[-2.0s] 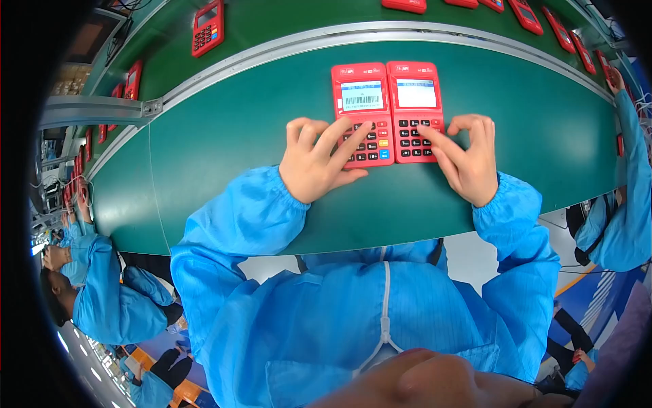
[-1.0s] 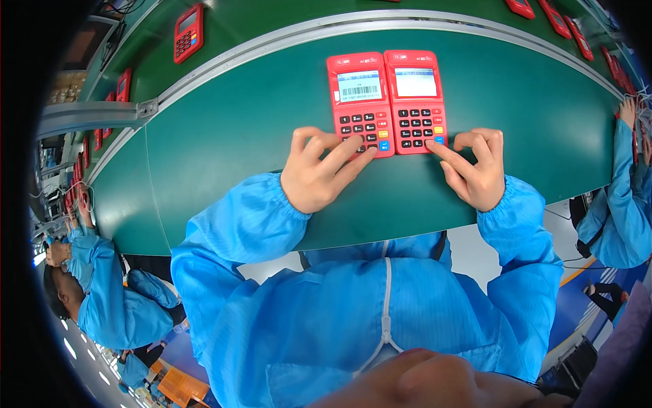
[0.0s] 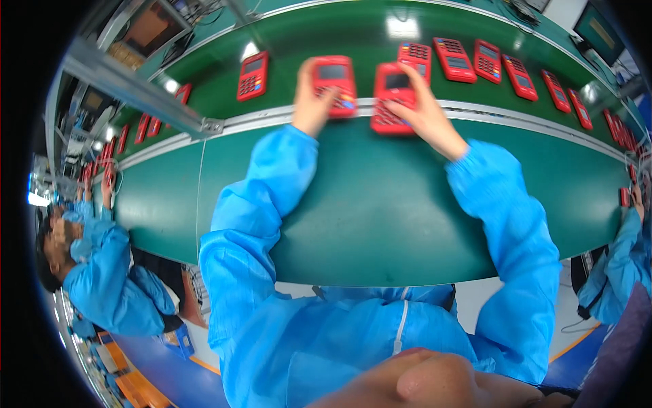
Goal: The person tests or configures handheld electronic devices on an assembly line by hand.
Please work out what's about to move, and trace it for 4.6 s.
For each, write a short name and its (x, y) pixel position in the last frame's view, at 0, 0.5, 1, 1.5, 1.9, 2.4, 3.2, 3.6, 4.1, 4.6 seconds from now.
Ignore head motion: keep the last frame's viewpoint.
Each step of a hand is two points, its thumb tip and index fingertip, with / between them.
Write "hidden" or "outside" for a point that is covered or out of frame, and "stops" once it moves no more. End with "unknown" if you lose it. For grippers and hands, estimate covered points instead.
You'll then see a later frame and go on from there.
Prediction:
red payment terminal: (333, 87) (303, 69) stops
red payment terminal: (394, 98) (279, 74) stops
red payment terminal: (415, 61) (415, 61) (415, 56) (405, 186) (414, 189) stops
red payment terminal: (454, 59) (454, 61) (474, 63) (475, 196) (463, 194) stops
left hand: (336, 91)/(316, 61) (406, 68)/(385, 48) (423, 75)/(395, 42) (376, 199)/(418, 188) (403, 235)/(408, 174) (406, 240)/(421, 226) (396, 235)/(404, 198) (403, 242)/(416, 209) (404, 237)/(421, 212) (402, 240)/(416, 206)
right hand: (387, 104)/(398, 67) (441, 54)/(461, 40) (464, 69)/(476, 43) (488, 212)/(470, 193) (454, 240)/(474, 183) (482, 242)/(481, 226) (457, 222)/(451, 203) (478, 227)/(472, 211) (476, 228)/(472, 212) (471, 225)/(468, 209)

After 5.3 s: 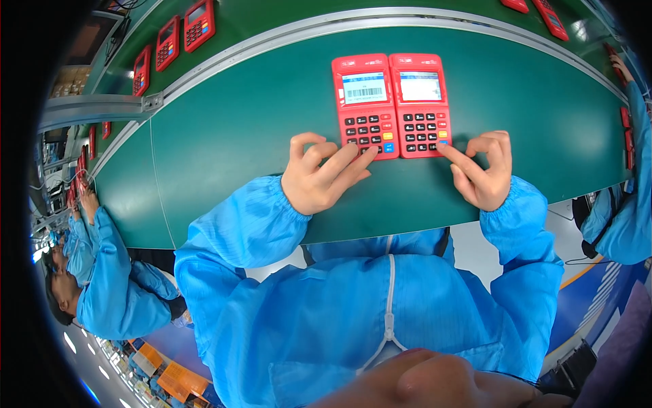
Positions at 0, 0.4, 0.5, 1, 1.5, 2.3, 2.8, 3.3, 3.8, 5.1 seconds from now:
red payment terminal: (365, 107) (365, 107) (365, 107) (358, 96) (334, 94) (355, 100) (360, 99) (367, 94) stops
red payment terminal: (421, 105) (421, 105) (421, 105) (413, 88) outside outside stops
red payment terminal: outside outside outside outside outside (437, 41) (432, 100) (421, 91) stops
left hand: (358, 170)/(369, 149) (354, 166)/(370, 148) (356, 169)/(371, 139) (363, 121)/(348, 64) (339, 120)/(318, 69) (360, 157)/(340, 75) (360, 157)/(342, 73) (372, 157)/(383, 120) (368, 157)/(379, 120) (357, 152)/(354, 111)
right hand: (453, 164)/(444, 143) (449, 164)/(439, 147) (457, 151)/(448, 130) (410, 111)/(414, 61) outside (430, 63)/(440, 4) (433, 157)/(440, 85) (445, 143)/(454, 99) (452, 145)/(457, 111) (430, 124)/(417, 103)

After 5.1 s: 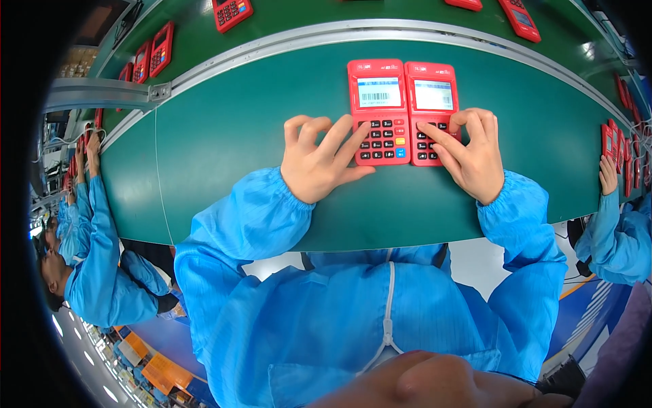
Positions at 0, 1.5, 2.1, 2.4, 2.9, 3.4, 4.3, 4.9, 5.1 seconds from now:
red payment terminal: (379, 112) (379, 112) (379, 112) (379, 112) (379, 112) (364, 103) outside (203, 1) (203, 1)
red payment terminal: (433, 113) (433, 113) (433, 113) (433, 113) (433, 113) (420, 108) outside stops
left hand: (361, 167)/(362, 126) (369, 166)/(380, 125) (351, 170)/(360, 145) (366, 176)/(381, 150) (362, 167)/(383, 152) (376, 134)/(368, 74) outside (273, 12)/outside (265, 2)/outside
right hand: (437, 145)/(426, 124) (452, 146)/(443, 126) (436, 165)/(428, 146) (463, 168)/(454, 149) (456, 173)/(446, 153) (426, 141)/(439, 88) outside (418, 5)/outside (427, 43)/outside

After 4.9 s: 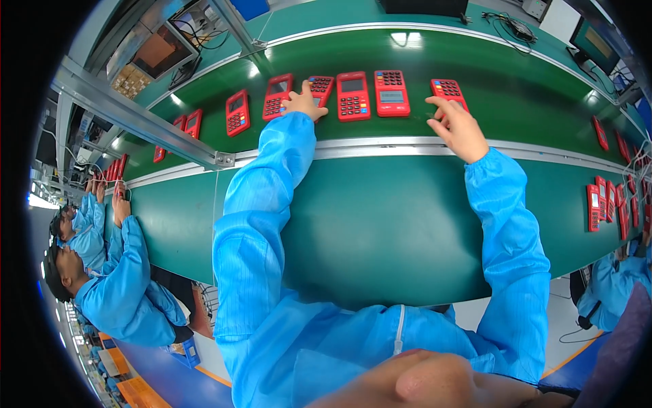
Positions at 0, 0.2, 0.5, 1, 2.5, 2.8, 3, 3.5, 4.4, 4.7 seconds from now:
red payment terminal: (317, 93) (316, 87) (443, 175) (578, 198) (596, 200) stops
red payment terminal: (391, 93) (391, 93) (391, 93) (391, 93) (391, 93) (385, 86) (405, 115) (418, 214) (441, 207) (440, 213)
red payment terminal: (448, 98) (448, 98) (448, 98) (448, 98) (450, 99) (442, 97) (479, 122) (478, 212) (472, 208) (471, 209)
left hand: (326, 114)/(305, 82) (322, 108)/(301, 74) (408, 189)/(455, 153) (376, 164)/(387, 142) (367, 86)/(350, 76) (408, 96)/(379, 64) (409, 129)/(388, 85) (407, 249)/(412, 189) (405, 231)/(445, 188) (405, 235)/(441, 184)
right hand: (431, 125)/(428, 103) (435, 159)/(429, 129) (446, 197)/(450, 145) (567, 213)/(589, 204) (431, 100)/(456, 77) (427, 103)/(451, 79) (475, 140)/(476, 100) (495, 239)/(499, 203) (473, 249)/(489, 200) (467, 248)/(487, 198)

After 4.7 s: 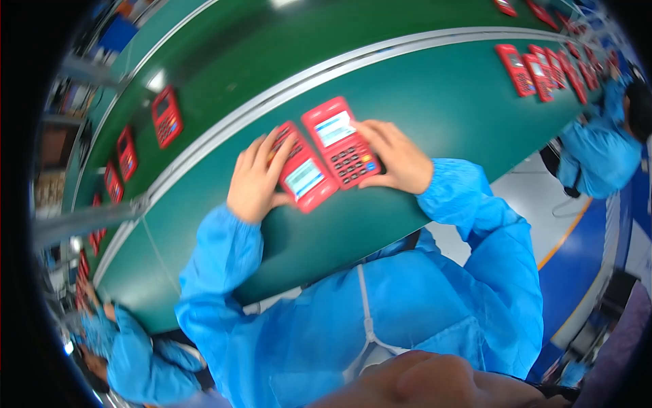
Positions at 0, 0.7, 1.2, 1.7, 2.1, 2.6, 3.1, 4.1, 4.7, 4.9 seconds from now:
red payment terminal: (298, 168) (253, 169) (295, 162) (296, 160) (305, 155) stops
left hand: (291, 201)/(292, 135) (267, 202)/(245, 155) (306, 204)/(277, 141) (314, 203)/(284, 151) (322, 201)/(293, 153) (319, 201)/(323, 184) (320, 202)/(314, 177) (321, 198)/(316, 175) (325, 197)/(315, 162) (326, 197)/(318, 163)
right hand: (363, 184)/(354, 123) (365, 177)/(351, 119) (351, 182)/(339, 129) (360, 182)/(351, 126) (377, 178)/(363, 122) (392, 177)/(377, 163) (384, 171)/(367, 157) (387, 166)/(368, 154) (381, 154)/(363, 139) (380, 155)/(362, 141)

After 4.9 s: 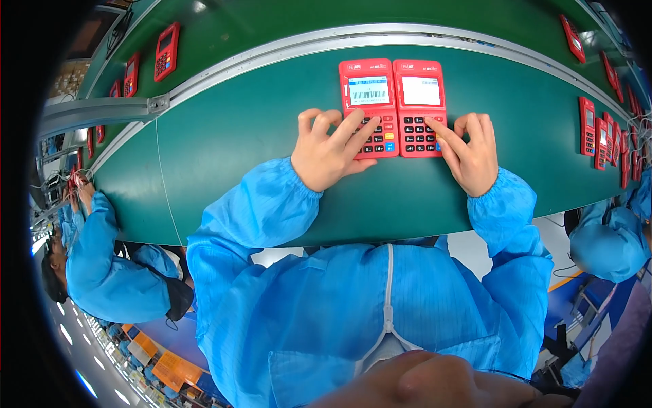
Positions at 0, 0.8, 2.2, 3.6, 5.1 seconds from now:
red payment terminal: (369, 108) (369, 108) (360, 95) (249, 7) (249, 7)
red payment terminal: (421, 108) (421, 108) (411, 99) outside outside
red payment terminal: (573, 38) (573, 38) (573, 38) (537, 16) (400, 116)
left hand: (366, 162)/(375, 122) (349, 162)/(351, 137) (364, 121)/(351, 68) (331, 73)/(334, 42) (372, 151)/(382, 121)
right hand: (441, 141)/(431, 120) (425, 155)/(412, 134) (404, 126)/(416, 73) (522, 14)/(548, 19) unknown

